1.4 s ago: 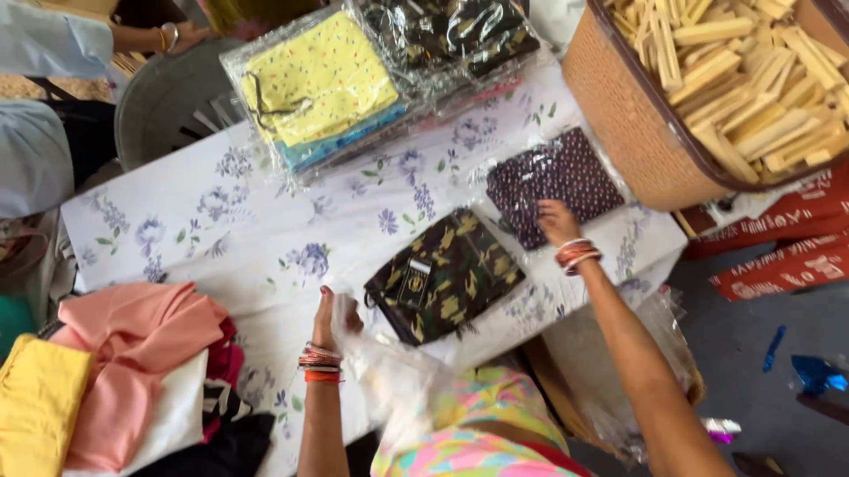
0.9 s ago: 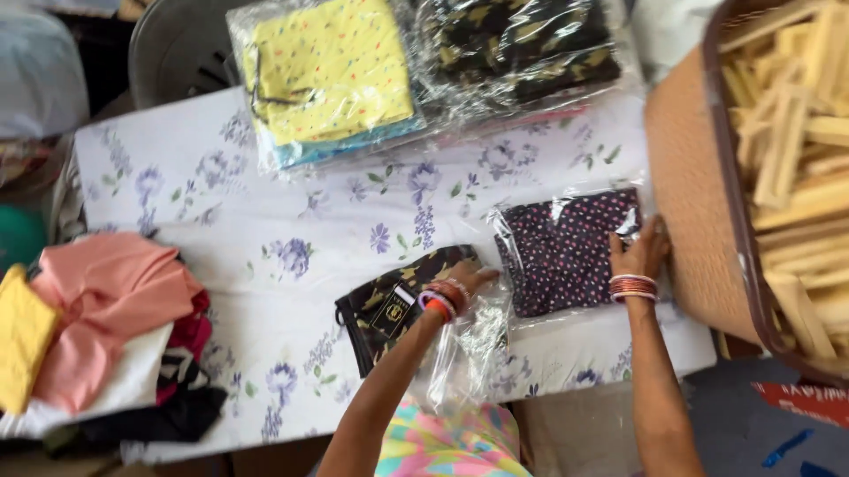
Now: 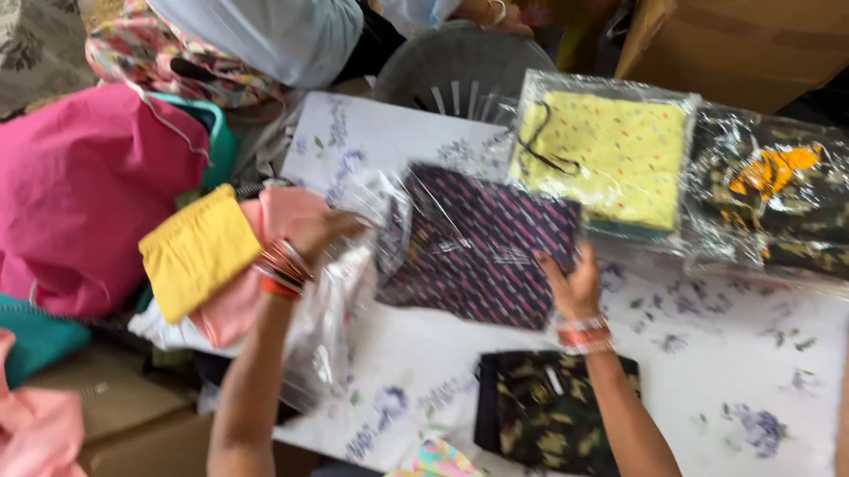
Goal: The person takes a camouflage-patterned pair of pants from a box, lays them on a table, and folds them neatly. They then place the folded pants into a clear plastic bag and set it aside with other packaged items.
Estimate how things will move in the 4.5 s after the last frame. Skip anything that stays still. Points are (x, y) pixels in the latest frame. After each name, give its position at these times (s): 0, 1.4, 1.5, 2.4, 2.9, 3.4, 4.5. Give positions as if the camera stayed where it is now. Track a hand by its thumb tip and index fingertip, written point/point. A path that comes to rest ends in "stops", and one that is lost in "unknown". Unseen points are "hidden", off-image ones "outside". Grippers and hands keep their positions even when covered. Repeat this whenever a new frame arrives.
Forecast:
dark purple dotted garment in clear packaging: (480, 248) (436, 139) (433, 163) stops
clear plastic bag: (329, 311) (338, 228) (347, 222) (463, 408) (480, 405) (475, 361) (405, 272)
left hand: (345, 232)/(363, 223) (412, 160)/(403, 146) (434, 173)/(430, 165) (326, 369)/(342, 352) (503, 414)/(510, 363) (473, 261)/(463, 220) (426, 340)/(423, 351)
right hand: (542, 254)/(561, 244) (438, 216)/(446, 186) (429, 257)/(449, 217) (573, 378)/(562, 386) (566, 373)/(547, 345) (474, 416)/(503, 380) (580, 375)/(584, 362)

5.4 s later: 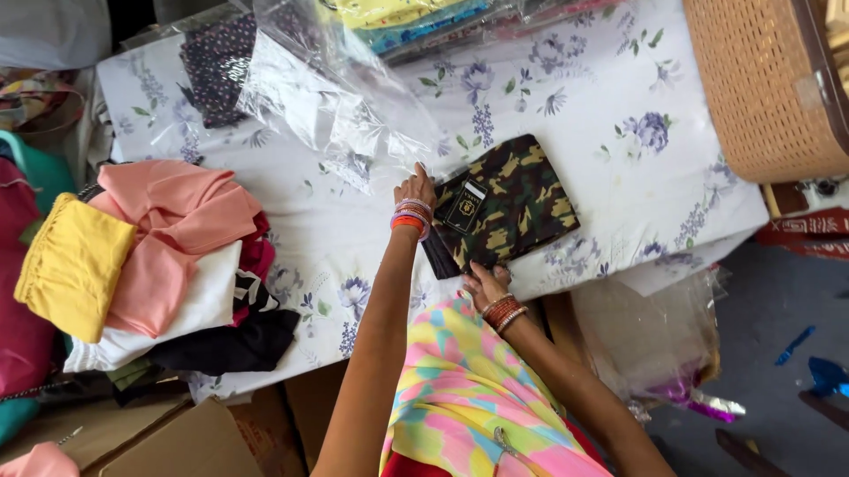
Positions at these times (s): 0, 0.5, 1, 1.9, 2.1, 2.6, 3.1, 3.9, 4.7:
folded camouflage pants: (499, 207) (504, 211) (529, 238) (529, 225) (529, 240) (563, 238) (560, 222) (382, 246) (508, 217)
clear plastic bag: (332, 106) (357, 136) (397, 189) (372, 197) (249, 292) (305, 191) (331, 257) (314, 225) (314, 221)
left hand: (428, 183)/(416, 168) (425, 220)/(415, 202) (481, 275)/(472, 273) (357, 262)/(364, 247) (247, 271)/(255, 257) (457, 222)/(460, 217) (437, 234)/(441, 206) (428, 233)/(418, 218) (438, 228)/(451, 200)
right hand: (473, 266)/(491, 267) (486, 255)/(495, 256) (549, 284)/(551, 248) (536, 276)/(541, 246) (554, 278)/(555, 248) (599, 263)/(600, 228) (595, 239)/(595, 205) (458, 244)/(438, 224) (566, 231)/(561, 204)

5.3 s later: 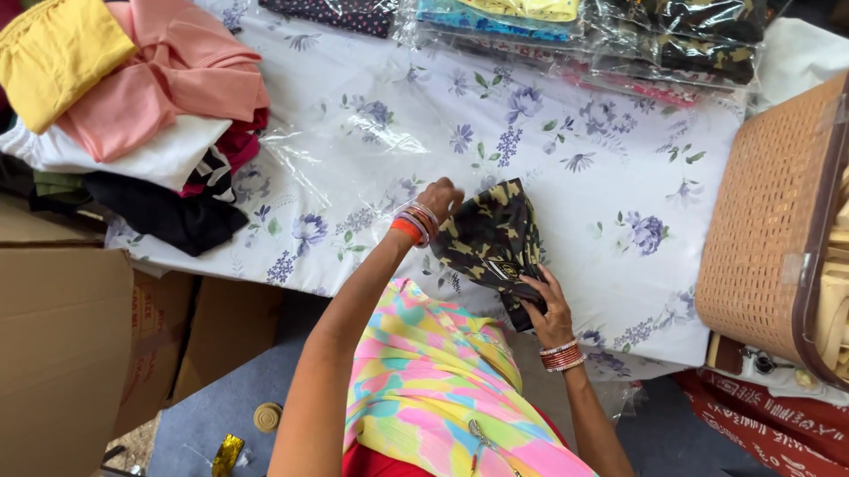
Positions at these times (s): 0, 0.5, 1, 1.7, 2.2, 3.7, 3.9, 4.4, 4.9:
folded camouflage pants: (497, 245) (476, 263) (470, 245) (451, 227) (384, 176) (415, 177) stops
clear plastic bag: (358, 152) (370, 157) (371, 165) (368, 168) (386, 186) (420, 187) (423, 191) (414, 188) (423, 179)
left hand: (446, 201)/(449, 196) (451, 206)/(467, 177) (438, 237)/(455, 201) (430, 246)/(453, 208) (442, 256)/(468, 223) (484, 270)/(495, 252) (486, 276)/(498, 257) (432, 267)/(449, 249) (415, 259)/(412, 261)
right hand: (521, 299)/(523, 277) (501, 315)/(501, 295) (490, 287)/(492, 267) (486, 286)/(483, 252) (413, 219)/(414, 184) (419, 239)/(420, 197) (405, 250)/(397, 206) (465, 248)/(460, 215) (538, 208)/(548, 196)

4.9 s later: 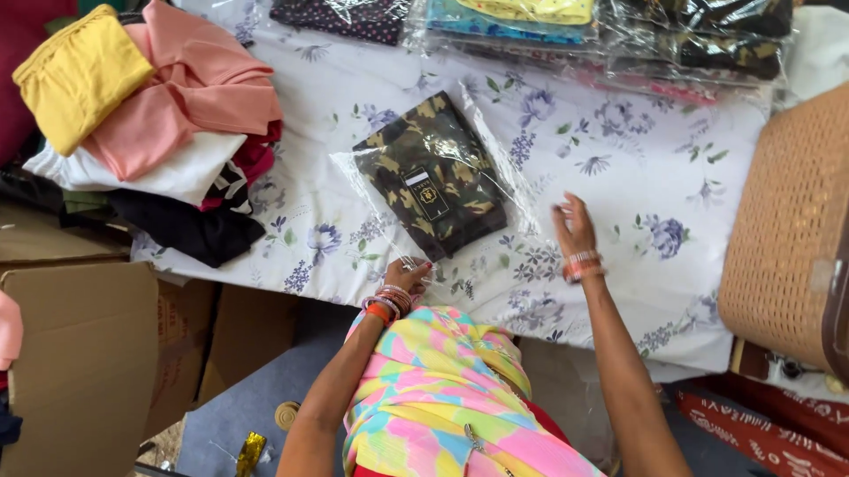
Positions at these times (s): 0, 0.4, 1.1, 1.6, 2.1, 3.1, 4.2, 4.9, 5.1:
folded camouflage pants: (431, 175) (440, 176) (460, 178) (460, 186) (457, 199) (440, 202) (458, 198) (438, 186) (410, 126)
clear plastic bag: (435, 183) (443, 187) (464, 184) (462, 189) (458, 199) (440, 205) (456, 194) (438, 182) (410, 118)
left hand: (428, 264)/(425, 265) (411, 265)/(409, 261) (401, 252)/(403, 249) (392, 251)/(396, 242) (396, 241)/(380, 234) (400, 262)/(378, 262) (444, 202)/(434, 170) (393, 198)/(391, 192) (361, 140)/(356, 130)
right hand: (553, 212)/(564, 199) (531, 241)/(531, 239) (545, 253)/(543, 249) (549, 254)/(541, 250) (537, 253)/(553, 238) (533, 220)/(541, 215) (478, 186)/(485, 154) (487, 194)/(498, 186) (457, 146)/(465, 134)

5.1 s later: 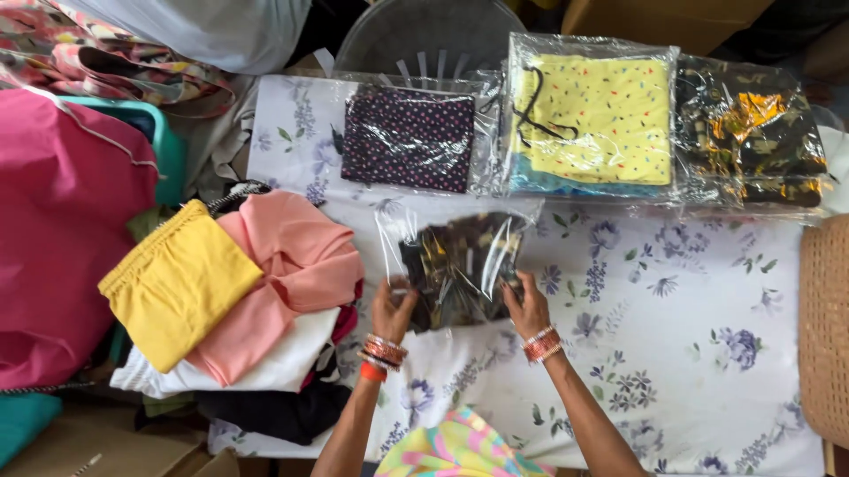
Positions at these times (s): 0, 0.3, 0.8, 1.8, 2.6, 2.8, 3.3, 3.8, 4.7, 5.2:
folded camouflage pants: (459, 270) (430, 161) (415, 135) (423, 149) (413, 155) (409, 154) (392, 150) stops
clear plastic bag: (458, 262) (429, 155) (414, 136) (420, 148) (413, 155) (408, 154) (391, 151) stops
left hand: (414, 292)/(406, 280) (379, 177)/(372, 165) (404, 151)/(388, 118) (415, 149)/(407, 118) (475, 151)/(470, 126) (445, 141)/(436, 112) (493, 181)/(483, 158) (634, 207)/(652, 196) (630, 207)/(640, 200) (568, 310)/(590, 293)
right hand: (507, 285)/(513, 273) (482, 178)/(490, 169) (448, 169)/(449, 135) (519, 285)/(534, 259) (518, 290)/(532, 264) (518, 289)/(532, 264) (509, 287)/(525, 264) (691, 232)/(700, 225) (718, 221)/(724, 220) (660, 269)/(677, 253)

